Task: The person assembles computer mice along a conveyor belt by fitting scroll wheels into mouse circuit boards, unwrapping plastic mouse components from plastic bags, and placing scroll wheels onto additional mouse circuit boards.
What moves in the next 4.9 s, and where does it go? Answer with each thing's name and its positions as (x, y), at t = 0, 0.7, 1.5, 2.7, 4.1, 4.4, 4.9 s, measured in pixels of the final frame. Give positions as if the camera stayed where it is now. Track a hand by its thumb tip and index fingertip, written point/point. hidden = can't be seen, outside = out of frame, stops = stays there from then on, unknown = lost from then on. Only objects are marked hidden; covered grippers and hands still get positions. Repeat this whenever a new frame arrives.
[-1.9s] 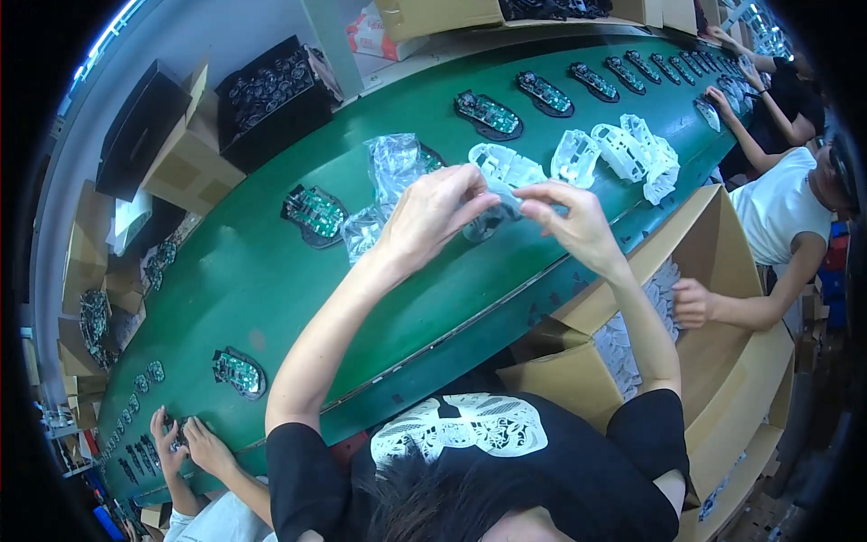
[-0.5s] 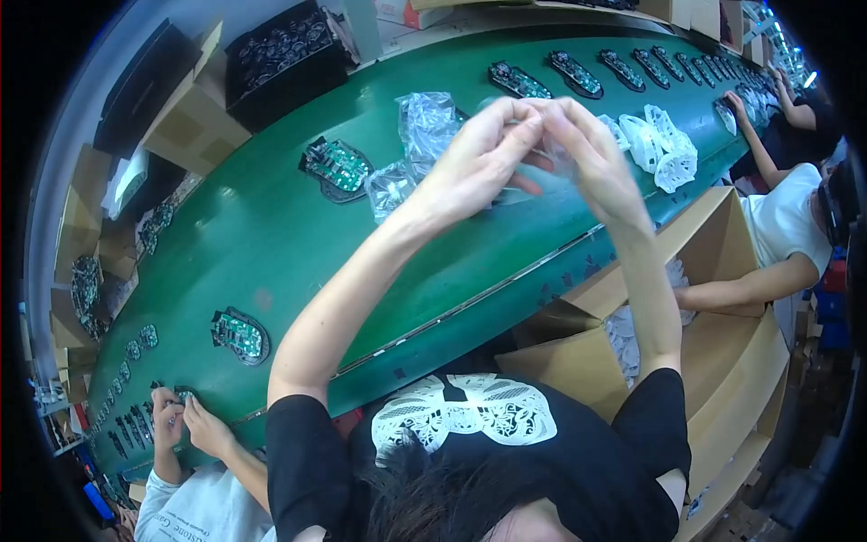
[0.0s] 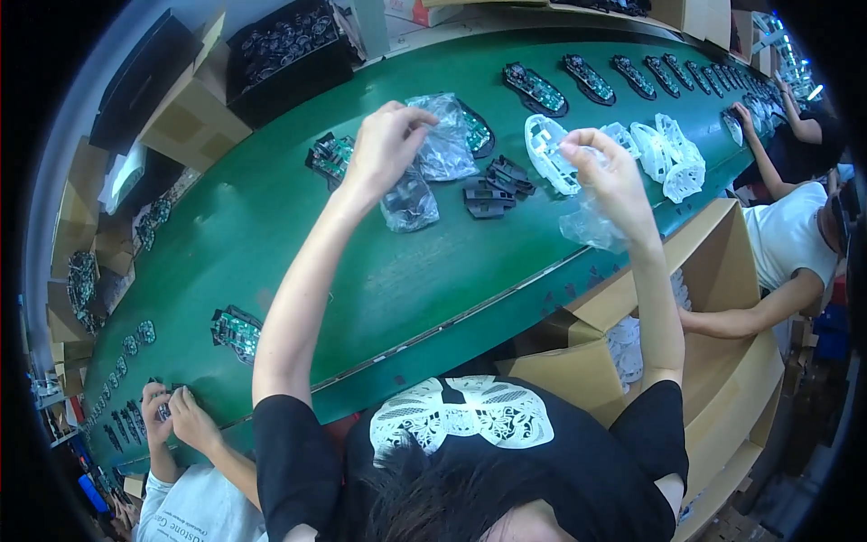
clear plastic bag: (592, 224) (568, 232) (591, 197) (558, 239) (483, 240) (507, 224) (547, 229)
large clear plastic bag: (442, 135) (502, 208) (518, 138) (548, 232) (485, 239) (505, 226) (541, 232)
clear plastic bag: (409, 203) (409, 203) (409, 203) (436, 163) (411, 198) (443, 197) (447, 148)
black plastic mouse part: hidden hidden hidden (445, 173) (393, 207) (425, 213) (436, 208)
left hand: (415, 132)/(427, 114) (437, 214)/(432, 195) (447, 201)/(442, 131) (440, 128)/(441, 95) (397, 184)/(397, 183) (426, 175)/(426, 176) (432, 214)/(405, 204)
right hand: (554, 145)/(548, 146) (538, 161)/(527, 160) (562, 136)/(581, 139) (534, 174)/(540, 167) (441, 236)/(451, 186) (480, 186)/(474, 162) (504, 175)/(495, 166)

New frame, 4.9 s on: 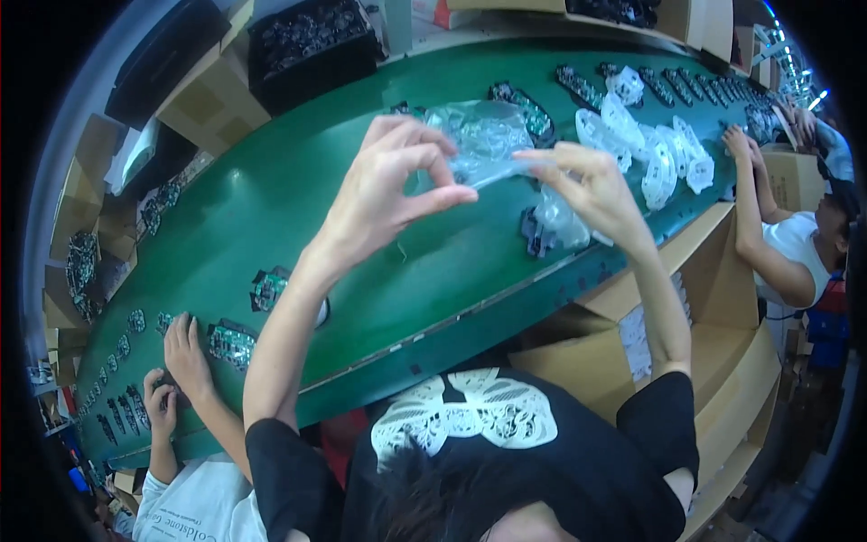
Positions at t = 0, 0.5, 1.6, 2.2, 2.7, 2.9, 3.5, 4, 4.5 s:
clear plastic bag: (564, 220) (579, 221) (363, 123) (448, 116) (457, 121) (465, 125) (457, 139) (542, 147) (614, 126)
large clear plastic bag: (564, 220) (579, 221) (363, 123) (448, 116) (457, 121) (465, 125) (457, 139) (542, 147) (614, 126)
clear plastic bag: (477, 140) (525, 165) (363, 123) (448, 116) (457, 121) (465, 125) (457, 139) (541, 147) (614, 126)
bunch of black plastic mouse parts: (561, 154) (561, 154) (561, 154) (560, 144) (536, 149) (539, 160) (581, 217) (604, 190) (650, 163)
black plastic mouse part: (534, 232) (534, 232) (534, 232) (534, 232) (534, 232) (534, 232) (546, 247) (545, 200) (588, 164)
black plastic mouse part: (458, 198) (467, 194) (467, 194) (473, 147) (451, 157) (463, 156) (511, 154) (570, 195) (612, 163)
left hand: (464, 198)/(438, 188) (488, 186)/(464, 173) (395, 157)/(400, 157) (456, 164)/(434, 101) (458, 160)/(441, 123) (460, 161)/(444, 122) (501, 155)/(485, 151) (568, 182)/(552, 163) (618, 155)/(596, 145)
right hand: (527, 168)/(517, 160) (548, 175)/(539, 171) (551, 205)/(574, 131) (572, 164)/(571, 130) (516, 162)/(518, 128) (516, 171)/(521, 136) (555, 235)/(554, 202) (557, 164)/(542, 159) (600, 140)/(582, 132)

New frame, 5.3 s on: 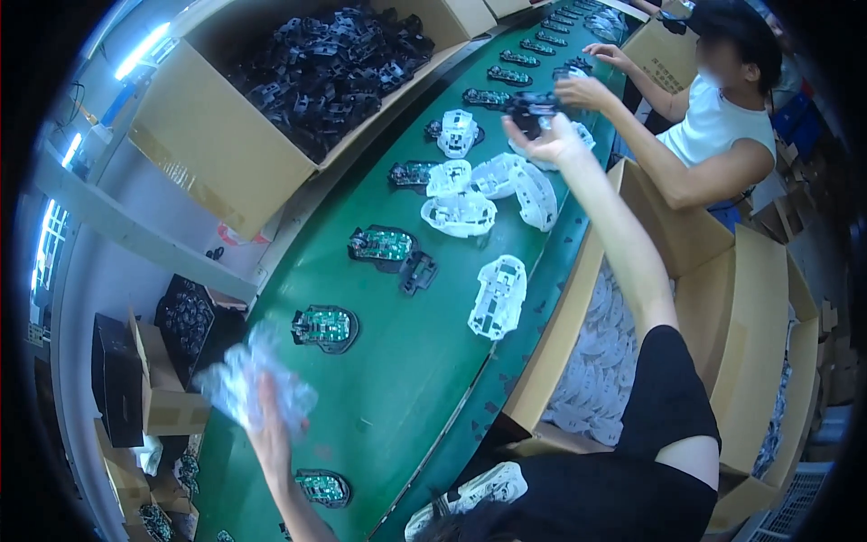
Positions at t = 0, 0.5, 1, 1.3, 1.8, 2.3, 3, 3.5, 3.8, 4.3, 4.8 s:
clear plastic bag: (255, 383) (255, 442) (262, 449) (274, 468) (290, 474) (296, 461) (290, 484) outside outside (335, 476) (315, 484)
large clear plastic bag: (255, 383) (255, 442) (262, 449) (274, 468) (290, 474) (301, 457) (315, 461) (313, 437) (321, 437) (324, 443) (328, 418)
clear plastic bag: (255, 383) (255, 442) (262, 449) (274, 468) (290, 474) (296, 461) (290, 484) outside outside (335, 476) (315, 484)
bunch of black plastic mouse parts: (532, 111) (550, 99) hidden hidden hidden hidden hidden hidden hidden hidden hidden
black plastic mouse part: (532, 111) (551, 99) hidden hidden hidden hidden hidden hidden hidden hidden hidden
black plastic mouse part: (532, 111) (551, 99) hidden hidden hidden hidden hidden hidden hidden hidden hidden
black plastic mouse part: (417, 272) (417, 272) (417, 272) (413, 271) (466, 107) hidden hidden hidden hidden hidden hidden
left hand: (256, 379)/(260, 369) (253, 446)/(255, 440) (266, 449)/(266, 442) (273, 463)/(269, 454) (301, 468)/(296, 456) (329, 436)/(317, 414) (314, 464)/(314, 431) (268, 495)/(254, 473) (337, 509)/(311, 505) (364, 465)/(374, 457) (339, 463)/(344, 443)
right hand: (525, 104)/(507, 109) (561, 83)/(559, 85) (454, 237)/(431, 222) (436, 285)/(409, 273) (492, 120)/(480, 111) (485, 141)/(476, 133) (335, 451)/(324, 449) (301, 419)/(300, 399) (304, 413)/(301, 395) (366, 431)/(352, 423) (358, 437)/(356, 428)

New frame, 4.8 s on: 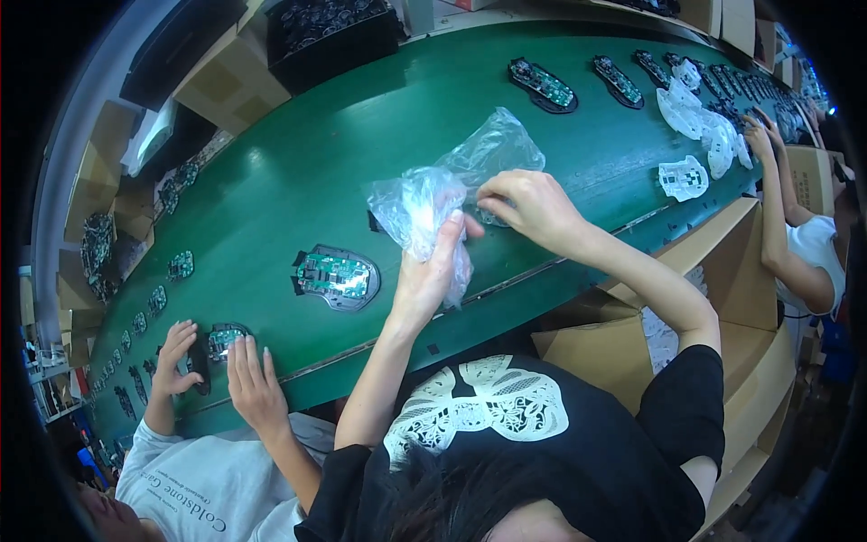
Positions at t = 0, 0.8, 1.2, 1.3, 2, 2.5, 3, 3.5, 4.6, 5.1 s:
clear plastic bag: (420, 217) (486, 187) (600, 186) (615, 206) (643, 300) (698, 389) (679, 463) (719, 464) hidden hidden
large clear plastic bag: (493, 156) (496, 190) (600, 186) (615, 206) (643, 300) (698, 389) (679, 463) (719, 464) hidden hidden
clear plastic bag: (420, 217) (486, 187) (600, 186) (615, 206) (643, 300) (698, 389) (679, 463) (719, 464) hidden hidden
left hand: (454, 216)/(459, 205) (462, 207)/(471, 186) (530, 131)/(551, 140) (562, 152)/(578, 159) (643, 313)/(672, 262) (680, 370)/(701, 364) (679, 457)/(716, 443) (678, 477)/(681, 474) (684, 488)/(687, 488) (670, 490)/(668, 489)
right hand: (480, 208)/(480, 199) (465, 254)/(459, 241) (538, 207)/(555, 176) (561, 213)/(582, 186) (651, 285)/(659, 289) (668, 381)/(705, 354) (640, 444)/(653, 447) (619, 449)/(615, 448) (583, 462)/(589, 457) (603, 476)/(603, 467)

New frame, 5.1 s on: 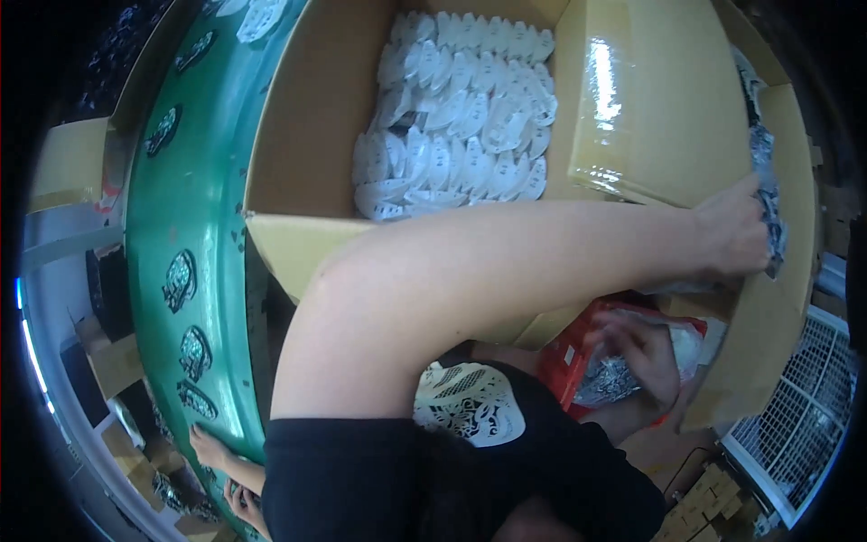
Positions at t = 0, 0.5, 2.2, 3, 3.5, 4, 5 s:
mouse base with green circuit board: (180, 279) (180, 279) (180, 279) (180, 279) (180, 279) (171, 271) (175, 296)
mouse base with green circuit board: (195, 352) (195, 352) (195, 352) (188, 340) (169, 379) stops
black and silver scroll wheel: hidden hidden hidden (143, 332) (150, 333) (139, 248) (153, 290)
left hand: (732, 257)/(729, 255) (604, 151)/(652, 27) (113, 389)/(96, 371) (209, 357)/(177, 337) (149, 387)/(132, 372) (181, 317)/(146, 287) (195, 343)/(167, 308)
right hand: (616, 324)/(605, 312) (550, 401)/(533, 399) (83, 285)/(86, 273) (155, 348)/(131, 343) (159, 333)/(147, 334) (140, 252)/(135, 246) (154, 297)/(137, 301)

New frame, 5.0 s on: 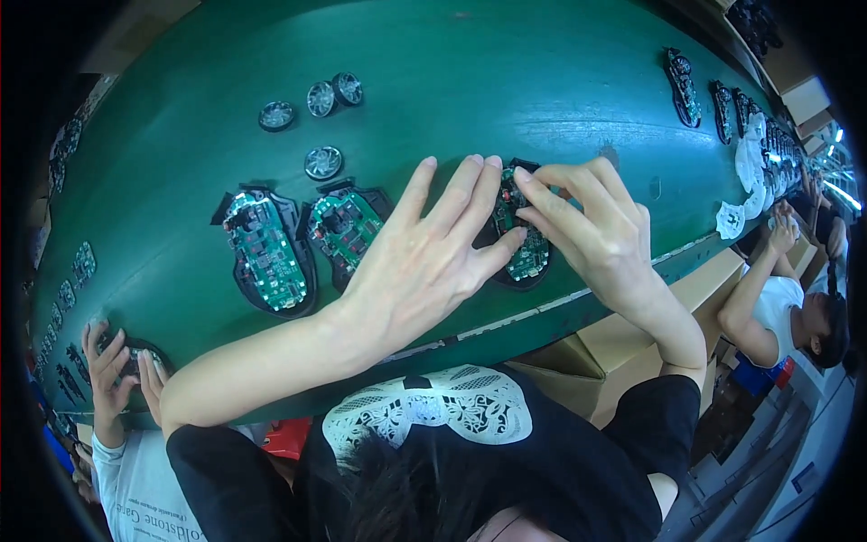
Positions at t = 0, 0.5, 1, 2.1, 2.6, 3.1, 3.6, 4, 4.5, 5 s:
mouse base with green circuit board: (519, 228) (527, 227) (536, 232) (545, 226) (552, 241) (621, 131) (657, 72) stops
mouse base with green circuit board: (349, 230) (349, 230) (349, 230) (349, 230) (349, 230) (415, 242) (445, 225) (465, 244) (470, 244) (482, 243)
black and silver scroll wheel: (522, 183) (527, 193) (508, 216) (508, 216) (508, 216) hidden hidden hidden hidden hidden
black and silver scroll wheel: (276, 117) (276, 117) (276, 117) (276, 117) (276, 117) (276, 117) (276, 117) (276, 117) (276, 117) (460, 151)
black and silver scroll wheel: (321, 99) (321, 99) (321, 99) (321, 99) (321, 99) (321, 99) (321, 99) (321, 99) (293, 85) (336, 115)
black and silver scroll wheel: (348, 89) (348, 89) (348, 89) (348, 89) (348, 89) (348, 89) (348, 89) (349, 43) (287, 57) (337, 82)
left hand: (459, 266)/(510, 228) (462, 270)/(520, 228) (458, 270)/(511, 237) (464, 263)/(529, 231) (441, 267)/(536, 197) (354, 293)/(406, 235) (403, 300)/(453, 254) (413, 313)/(472, 285) (423, 302)/(485, 257) (421, 295)/(477, 249)
right hand: (529, 211)/(520, 174) (553, 227)/(532, 182) (562, 265)/(565, 246) (546, 271)/(555, 265) (525, 288)/(548, 261) (584, 180)/(616, 160) (631, 100)/(651, 79) (395, 48)/(351, 22) (286, 74)/(291, 45) (447, 173)/(441, 125)

